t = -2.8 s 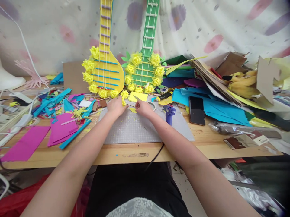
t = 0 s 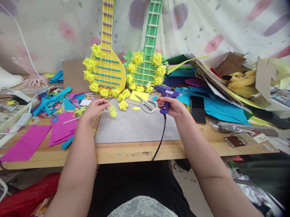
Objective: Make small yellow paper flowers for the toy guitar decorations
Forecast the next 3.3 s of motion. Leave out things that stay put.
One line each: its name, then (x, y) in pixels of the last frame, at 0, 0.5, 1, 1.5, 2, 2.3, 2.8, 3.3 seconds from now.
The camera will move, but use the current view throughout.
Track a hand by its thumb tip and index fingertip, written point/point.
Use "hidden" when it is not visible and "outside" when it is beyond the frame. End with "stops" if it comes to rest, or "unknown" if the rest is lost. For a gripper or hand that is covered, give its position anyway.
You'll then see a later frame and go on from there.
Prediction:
blue hot glue gun: (168, 96) (148, 100) (145, 107) (144, 107) (145, 106) (144, 107) (144, 106) (146, 105)
thin wooden stick: (107, 105) (114, 101) (123, 105) (123, 105) (123, 104) (124, 105) (124, 105) (122, 101)
left hand: (109, 105)/(109, 106) (118, 102)/(116, 102) (123, 102)/(121, 102) (123, 102)/(122, 102) (124, 103)/(123, 102) (124, 102)/(123, 103) (125, 102)/(123, 103) (123, 100)/(120, 100)
right hand: (159, 98)/(160, 99) (142, 101)/(142, 105) (139, 110)/(141, 112) (138, 110)/(140, 112) (139, 108)/(141, 110) (138, 111)/(139, 110) (138, 110)/(139, 110) (140, 108)/(142, 111)

